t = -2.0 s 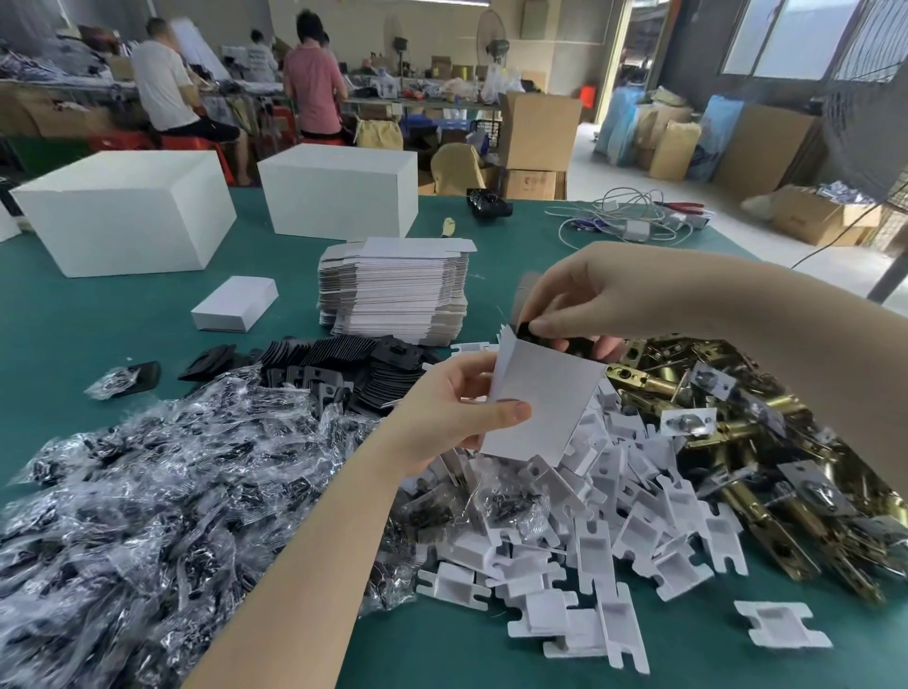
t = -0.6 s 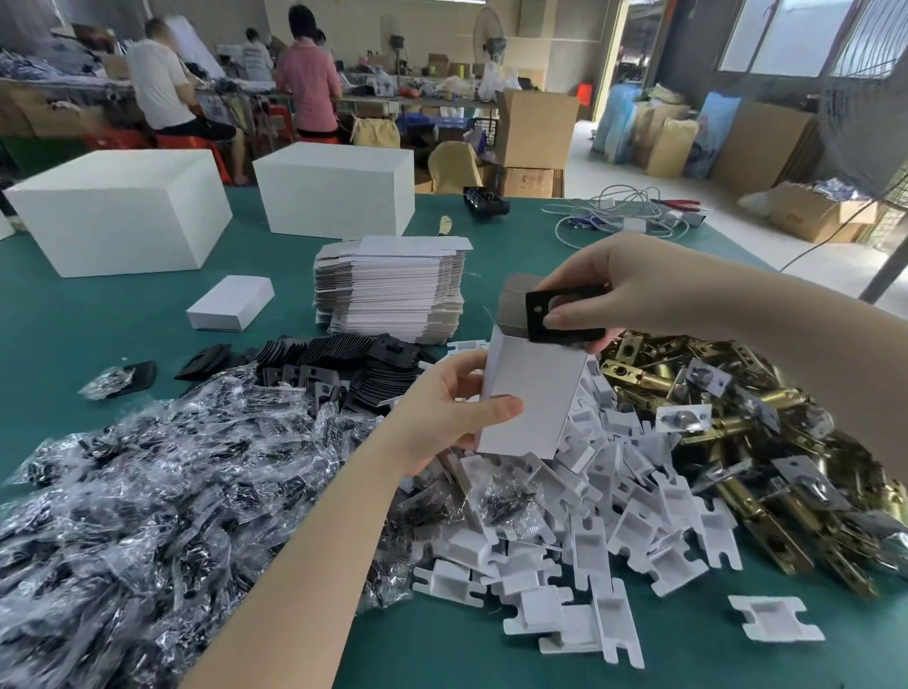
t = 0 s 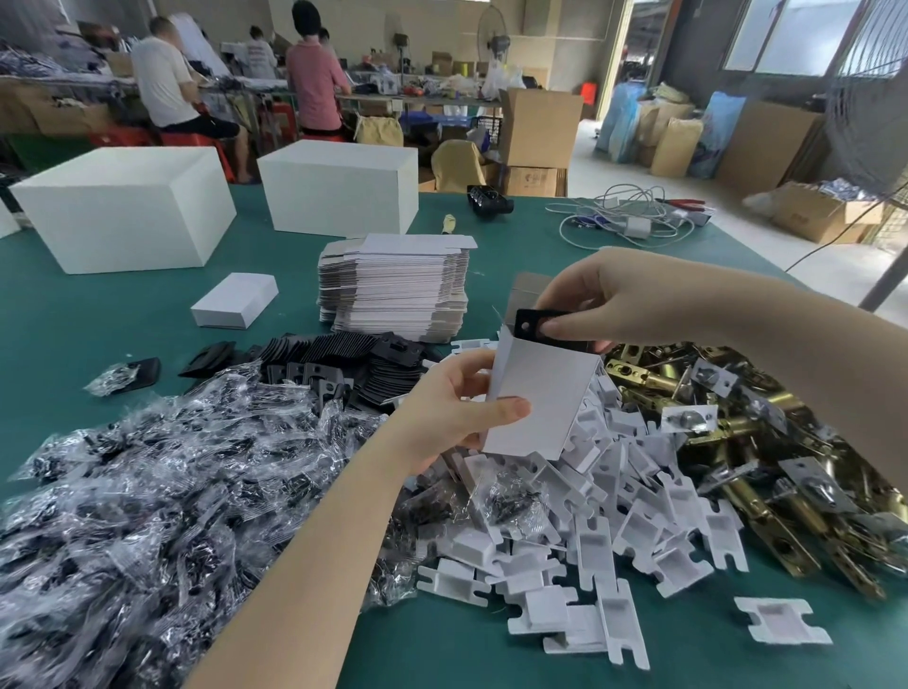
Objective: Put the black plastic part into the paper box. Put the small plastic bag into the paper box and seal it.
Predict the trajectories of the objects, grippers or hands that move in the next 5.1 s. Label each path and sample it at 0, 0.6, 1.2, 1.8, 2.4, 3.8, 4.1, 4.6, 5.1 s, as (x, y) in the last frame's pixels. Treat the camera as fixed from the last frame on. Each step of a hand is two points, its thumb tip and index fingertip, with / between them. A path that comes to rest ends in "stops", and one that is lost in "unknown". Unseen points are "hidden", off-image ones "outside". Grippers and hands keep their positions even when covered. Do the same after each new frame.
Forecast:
black plastic plate: (548, 328) (538, 313) (525, 322) hidden hidden hidden hidden hidden hidden
small white paper box: (539, 393) (533, 384) (538, 388) (533, 380) (512, 281) (503, 368) (516, 357) (508, 372) (507, 374)
small clear bag of screws: hidden hidden hidden hidden hidden (236, 380) (356, 294) (539, 296) hidden
left hand: (535, 403)/(532, 358) (522, 393)/(520, 354) (524, 397)/(521, 360) (528, 396)/(524, 350) (489, 405)/(498, 364) (493, 387)/(490, 346) (486, 382)/(478, 357) (505, 389)/(502, 340) (500, 388)/(499, 344)
right hand: (533, 323)/(522, 329) (528, 313)/(531, 310) (531, 320)/(527, 328) (531, 360)/(527, 343) (442, 326)/(404, 292) (252, 372)/(263, 375) (388, 280)/(378, 282) (530, 274)/(525, 266) (495, 307)/(470, 301)

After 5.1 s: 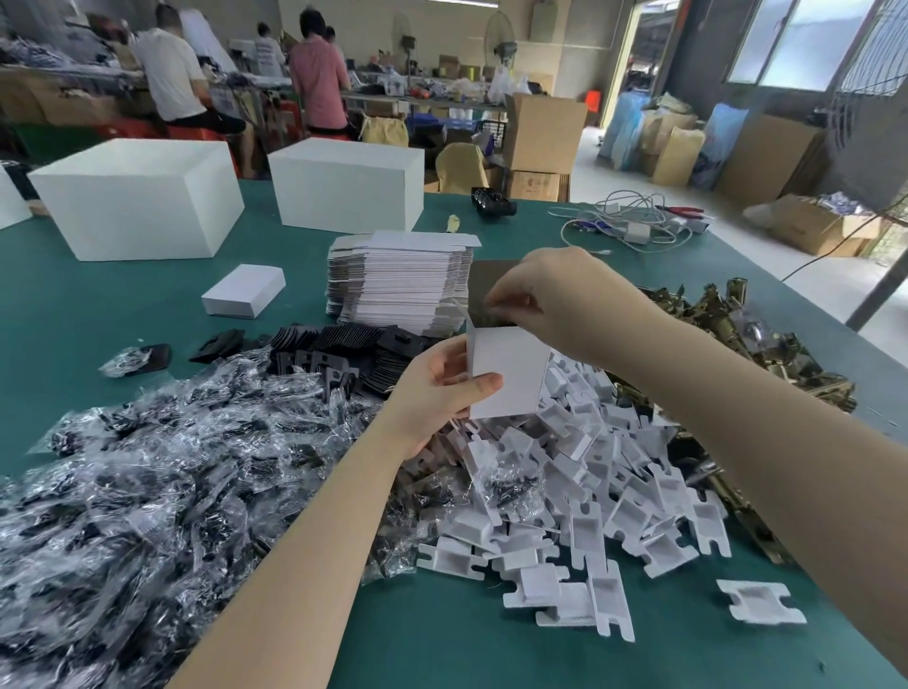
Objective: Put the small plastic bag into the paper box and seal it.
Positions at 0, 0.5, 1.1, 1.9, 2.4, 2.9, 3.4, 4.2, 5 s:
left hand: (501, 377)/(501, 336) (503, 381)/(503, 334) (500, 364)/(466, 291) (500, 369)/(503, 304) (504, 370)/(504, 301) (476, 322)/(463, 304) (471, 325)/(476, 313) (496, 344)/(493, 325) (482, 333)/(486, 310)
right hand: (499, 300)/(474, 294) (564, 275)/(582, 263) (540, 298)/(533, 314) (534, 310)/(536, 290) (541, 311)/(529, 289) (521, 333)/(502, 302) (525, 320)/(509, 314) (503, 343)/(504, 329) (501, 333)/(504, 318)

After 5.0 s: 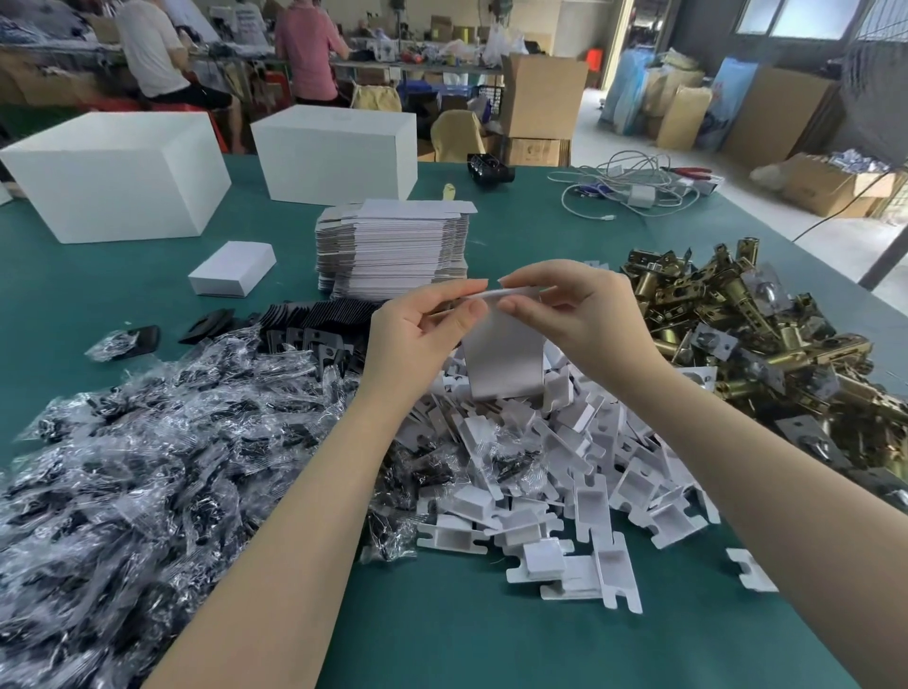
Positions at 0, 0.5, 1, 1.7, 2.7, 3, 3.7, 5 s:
left hand: (479, 302)/(482, 277) (477, 298)/(481, 282) (482, 293)/(487, 279) (474, 298)/(480, 285) (468, 294)/(478, 288) (468, 304)/(474, 297) (480, 321)/(485, 309) (501, 348)/(498, 285)
right hand: (499, 301)/(501, 285) (498, 293)/(502, 284) (504, 288)/(503, 279) (508, 297)/(515, 289) (522, 300)/(515, 290) (515, 304)/(514, 294) (516, 318)/(517, 305) (511, 387)/(516, 343)

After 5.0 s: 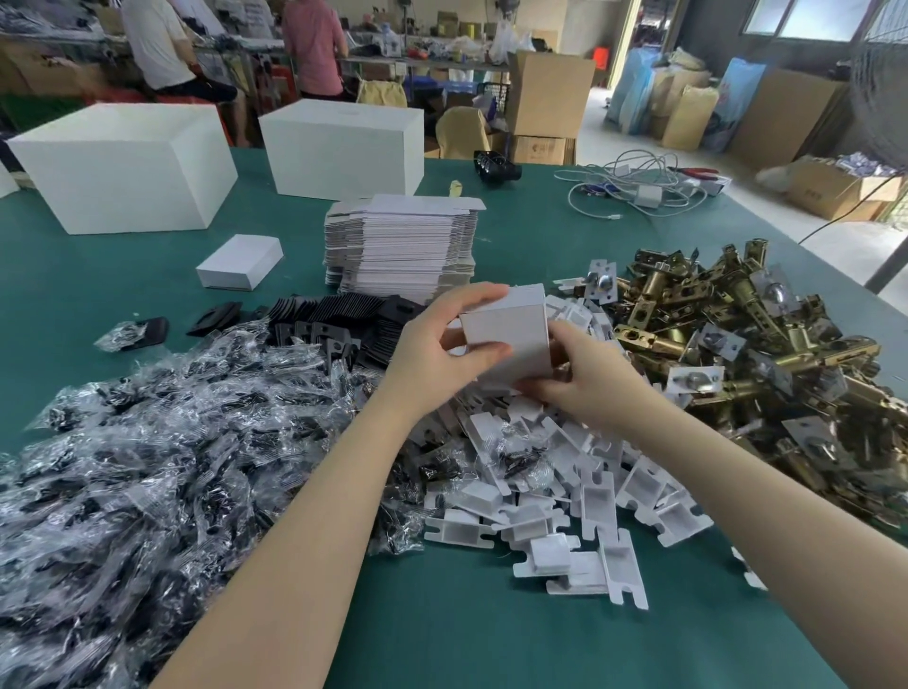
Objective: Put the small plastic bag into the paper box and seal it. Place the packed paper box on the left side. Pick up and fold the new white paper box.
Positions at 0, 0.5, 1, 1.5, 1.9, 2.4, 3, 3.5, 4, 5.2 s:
small white paper box: (506, 337) (490, 306) (497, 253) (227, 183) (244, 251) stops
flat white paper box blank: (424, 205) (424, 205) (424, 205) (424, 205) (424, 205) (424, 205) (424, 205) (455, 200) (438, 51) (542, 395)
left hand: (509, 345)/(507, 282) (485, 304)/(459, 253) (509, 267)/(490, 252) (226, 172)/(213, 178) (226, 240)/(217, 248) (233, 254)/(201, 256) (416, 191)/(419, 169) (432, 217)/(421, 218) (396, 86)/(393, 79) (483, 374)/(496, 332)
right hand: (517, 383)/(522, 340) (517, 339)/(521, 296) (514, 284)/(501, 285) (528, 343)/(526, 316) (531, 359)/(522, 338) (530, 356)/(520, 334) (481, 321)/(483, 312) (495, 334)/(499, 320) (526, 281)/(530, 264) (562, 428)/(565, 351)

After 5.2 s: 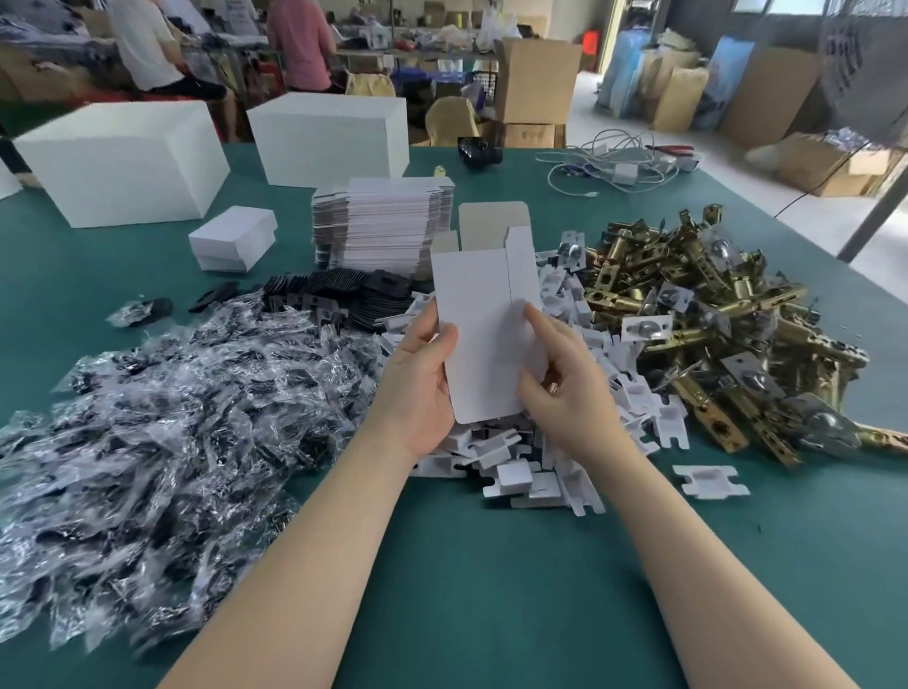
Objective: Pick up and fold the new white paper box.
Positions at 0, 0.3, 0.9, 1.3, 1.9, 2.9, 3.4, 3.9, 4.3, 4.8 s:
flat white paper box blank: (487, 320) (487, 332) (497, 334) (485, 341) (436, 350) (472, 323) (459, 328) (453, 329) (457, 343) (464, 344)
left hand: (454, 326)/(464, 288) (454, 325)/(466, 286) (475, 324)/(486, 287) (491, 313)/(499, 309) (441, 293)/(472, 323) (469, 326)/(457, 312) (473, 327)/(465, 315) (487, 326)/(496, 316) (513, 340)/(527, 326) (498, 339)/(522, 325)
right hand: (526, 372)/(527, 304) (533, 371)/(527, 309) (477, 388)/(528, 313) (462, 411)/(497, 321) (515, 357)/(493, 336) (537, 356)/(577, 304) (539, 358)/(582, 293) (552, 356)/(543, 322) (529, 360)/(523, 320) (566, 373)/(537, 321)

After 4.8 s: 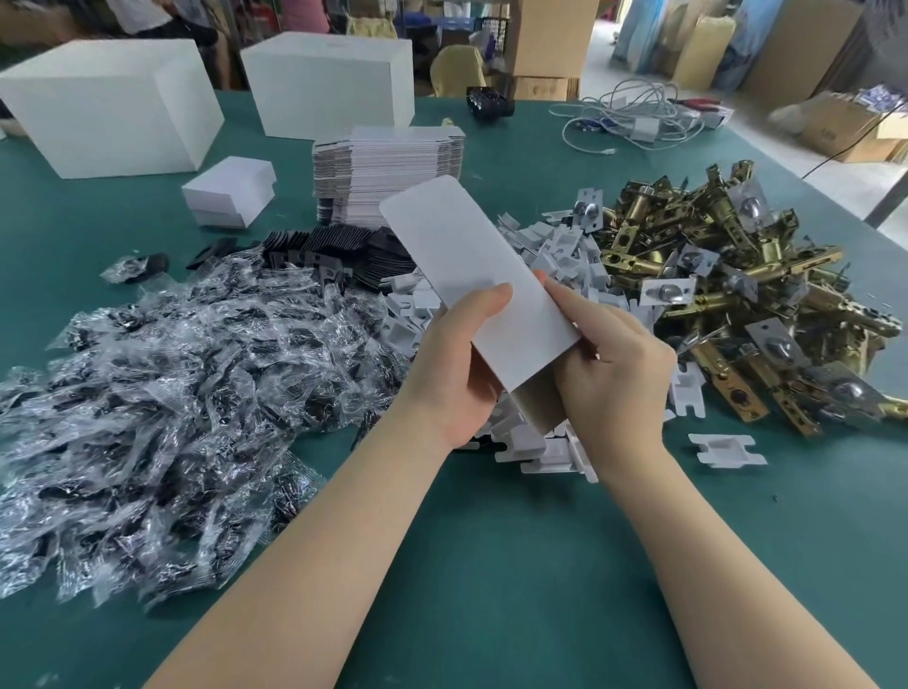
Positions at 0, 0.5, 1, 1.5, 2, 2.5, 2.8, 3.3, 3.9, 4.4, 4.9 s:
flat white paper box blank: (482, 291) (517, 283) (519, 338) (535, 217) (487, 278) (506, 285) (521, 323) (490, 330) (516, 342) (513, 354) (496, 368)
left hand: (511, 295)/(537, 282) (537, 295)/(522, 117) (543, 342)/(565, 254) (511, 223)/(515, 217) (464, 270)/(493, 271) (468, 263)/(506, 273) (498, 289)/(518, 298) (460, 262)/(481, 274) (484, 260)/(473, 200) (473, 262)/(489, 257) (465, 273)/(454, 237)
right hand: (581, 334)/(552, 278) (610, 258)/(579, 254) (604, 271)/(567, 271) (636, 215)/(683, 151) (529, 275)/(502, 263) (558, 270)/(529, 276) (572, 257)/(575, 314) (515, 293)/(532, 277) (548, 257)/(544, 216) (539, 268)/(521, 267) (520, 264)/(515, 246)

